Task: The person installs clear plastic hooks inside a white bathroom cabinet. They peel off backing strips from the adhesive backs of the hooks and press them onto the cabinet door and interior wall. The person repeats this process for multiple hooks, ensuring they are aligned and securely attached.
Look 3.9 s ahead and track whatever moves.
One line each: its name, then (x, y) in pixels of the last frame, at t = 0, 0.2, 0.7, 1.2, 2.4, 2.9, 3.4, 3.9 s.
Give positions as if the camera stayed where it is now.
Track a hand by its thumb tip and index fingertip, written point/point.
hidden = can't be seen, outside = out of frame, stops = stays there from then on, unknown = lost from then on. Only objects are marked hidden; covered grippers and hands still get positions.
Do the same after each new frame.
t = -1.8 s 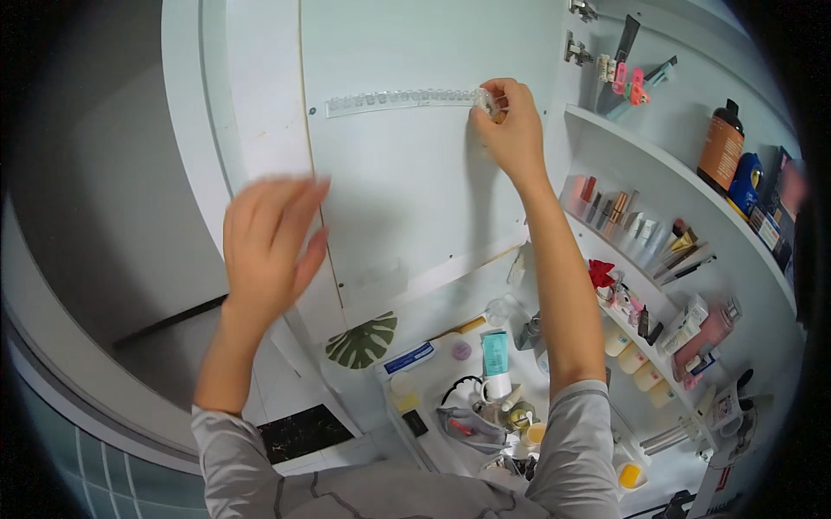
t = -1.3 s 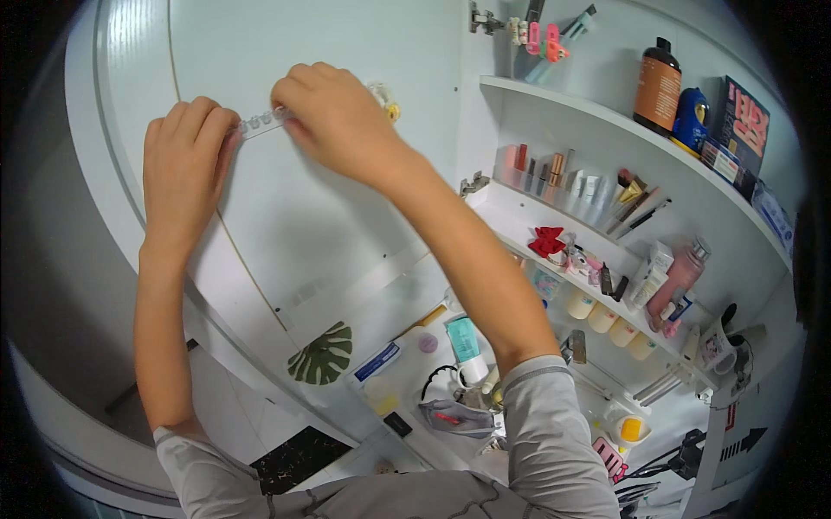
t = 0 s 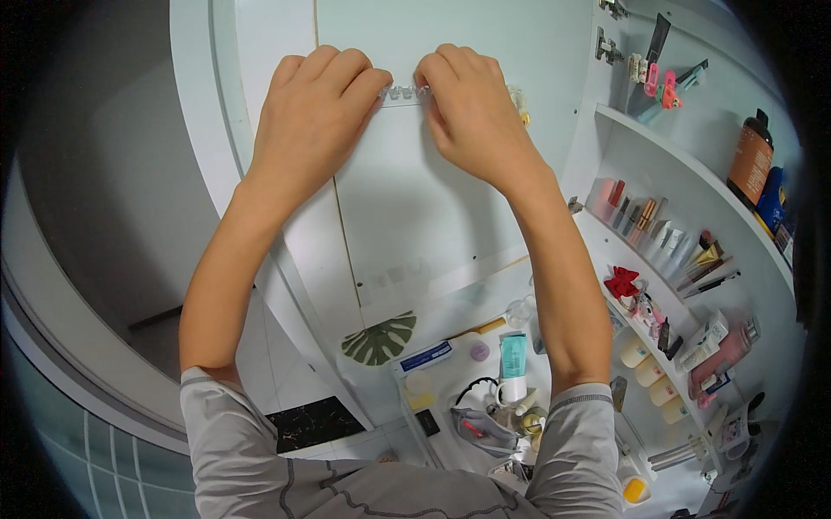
clear plastic hook strip: hidden hidden (456, 93) (456, 94) (481, 93) (481, 100) (483, 106) (482, 115)
cream scrunchie with yellow flower: (521, 108) hidden hidden hidden (506, 135) stops
left hand: (370, 98)/(382, 85) (368, 99)/(378, 86) (416, 88)/(425, 80) (422, 90)/(422, 81) (429, 89)/(427, 81) unknown
right hand: (436, 101)/(428, 87) (450, 108)/(436, 83) (460, 97)/(454, 83) (461, 95)/(458, 77) (502, 101)/(494, 86) (504, 98)/(497, 89) (500, 103)/(495, 93) (504, 108)/(495, 98)

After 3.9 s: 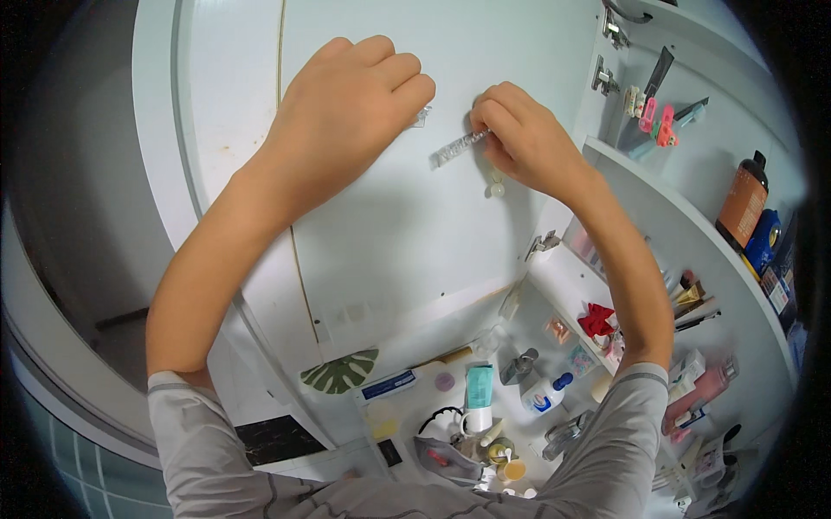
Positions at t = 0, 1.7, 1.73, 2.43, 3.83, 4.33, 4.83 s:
clear plastic hook strip: (467, 143) (457, 328) (457, 331) (459, 309) (584, 390) (438, 345) (409, 274)
cream scrunchie with yellow flower: (495, 176) (383, 360) (380, 361) (380, 322) (571, 295) stops
left hand: (403, 110)/(400, 106) (403, 342)/(404, 310) (401, 343)/(401, 309) (407, 318)/(406, 282) (570, 411)/(599, 379) (435, 366)/(450, 339) (393, 287)/(416, 239)
right hand: (493, 137)/(485, 126) (427, 339)/(460, 324) (424, 341)/(456, 327) (527, 305)/(459, 262) (597, 390)/(599, 371) (515, 322)/(530, 296) (502, 123)/(499, 119)

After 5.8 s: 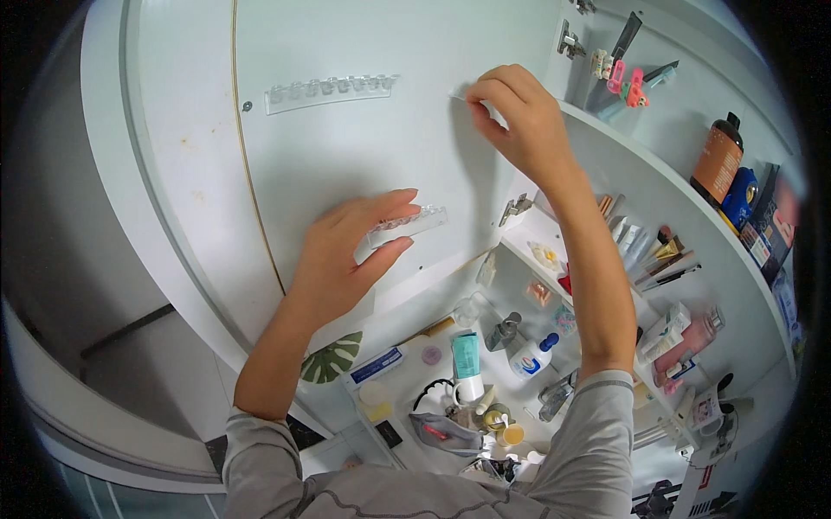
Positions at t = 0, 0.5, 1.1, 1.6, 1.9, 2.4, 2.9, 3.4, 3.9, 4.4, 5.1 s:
small piece of clear adhesive tape: (458, 95) (448, 94) (488, 105) (447, 94) (450, 92) (472, 96) (465, 98) (463, 84) (473, 92) (482, 101) (523, 190)
right hand: (481, 107)/(481, 97) (448, 99)/(461, 101) (492, 98)/(496, 99) (446, 100)/(461, 97) (455, 95)/(463, 98) (481, 99)/(486, 102) (472, 103)/(470, 98) (460, 90)/(479, 86) (479, 96)/(488, 91) (501, 98)/(516, 99) (516, 189)/(534, 159)

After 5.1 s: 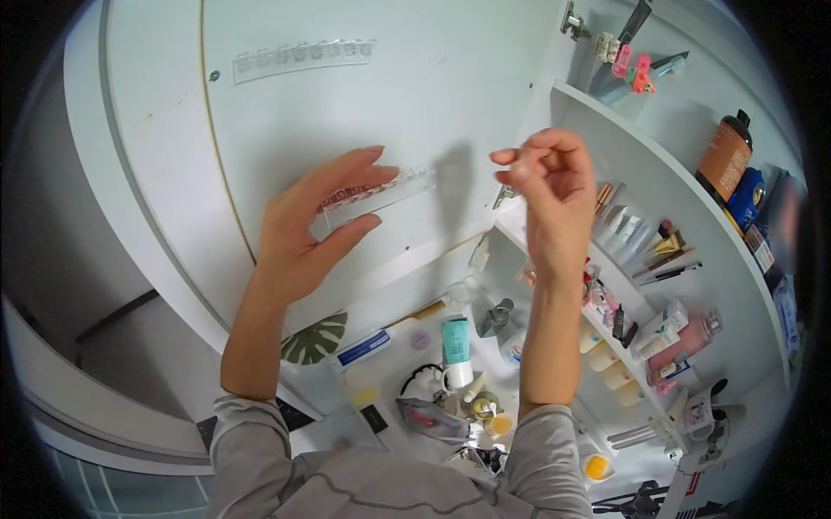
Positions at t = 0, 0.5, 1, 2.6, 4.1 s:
small piece of clear adhesive tape: (515, 167) (454, 190) hidden hidden hidden
left hand: (367, 220)/(371, 149) (366, 222)/(366, 139) (376, 222)/(386, 156) (369, 195)/(385, 145) (372, 215)/(397, 166)
right hand: (509, 166)/(529, 135) (439, 211)/(465, 163) (357, 242)/(405, 124) unknown

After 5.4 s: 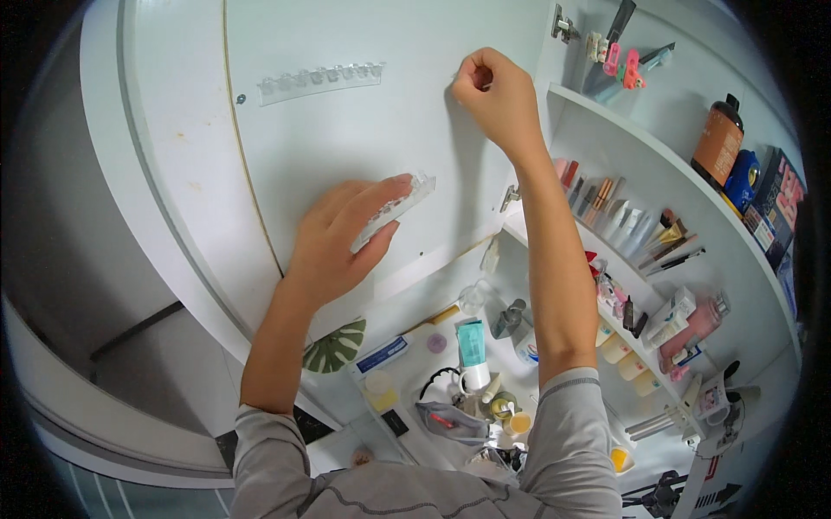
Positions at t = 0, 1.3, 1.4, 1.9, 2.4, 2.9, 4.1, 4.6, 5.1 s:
clear plastic hook strip: (396, 209) (400, 209) (394, 207) (358, 234) (378, 399) (416, 436) hidden (454, 436) (380, 377)
left hand: (379, 224)/(397, 183) (385, 220)/(405, 176) (380, 220)/(400, 172) (369, 239)/(372, 184) (361, 398)/(371, 363) (412, 444)/(419, 432) (468, 493)/(473, 486) (469, 430)/(480, 423) (350, 379)/(363, 334)
right hand: (459, 84)/(467, 81) (537, 26)/(545, 25) (564, 14)/(572, 15) (551, 340)/(552, 335) (554, 415)/(560, 404) (504, 473)/(506, 472) (531, 489)/(534, 482) (498, 444)/(501, 430) (397, 391)/(398, 365)

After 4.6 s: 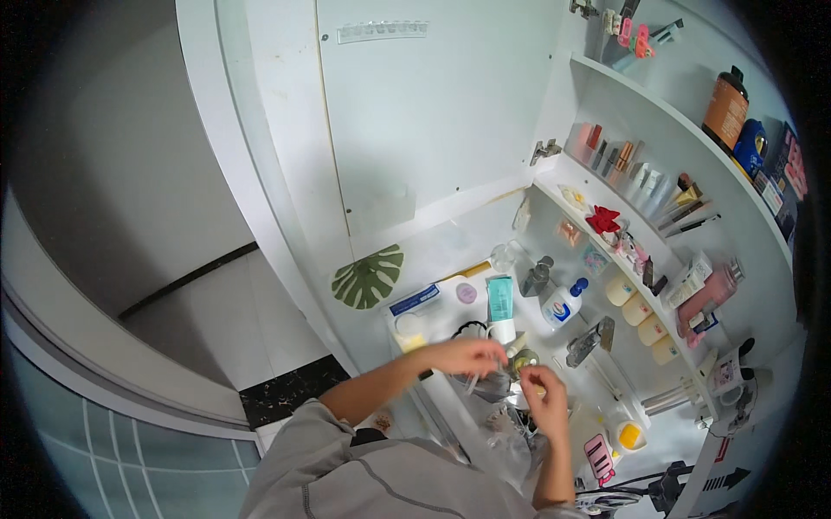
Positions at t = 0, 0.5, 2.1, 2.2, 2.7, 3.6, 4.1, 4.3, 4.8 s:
clear plastic hook strip: (478, 374) (418, 273) (414, 393) (413, 394) (382, 346) hidden hidden hidden hidden
left hand: (492, 369)/(503, 364) (392, 269)/(406, 231) (409, 403)/(414, 388) (409, 404)/(414, 389) (377, 355)/(383, 353) (389, 354)/(398, 352) (390, 349)/(397, 351) (390, 350)/(397, 351) (389, 350)/(394, 357)
right hand: (519, 385)/(523, 371) (431, 294)/(434, 263) (421, 392)/(420, 383) (419, 393)/(418, 384) (416, 347)/(417, 345) (410, 349)/(412, 349) (405, 347)/(408, 348) stops

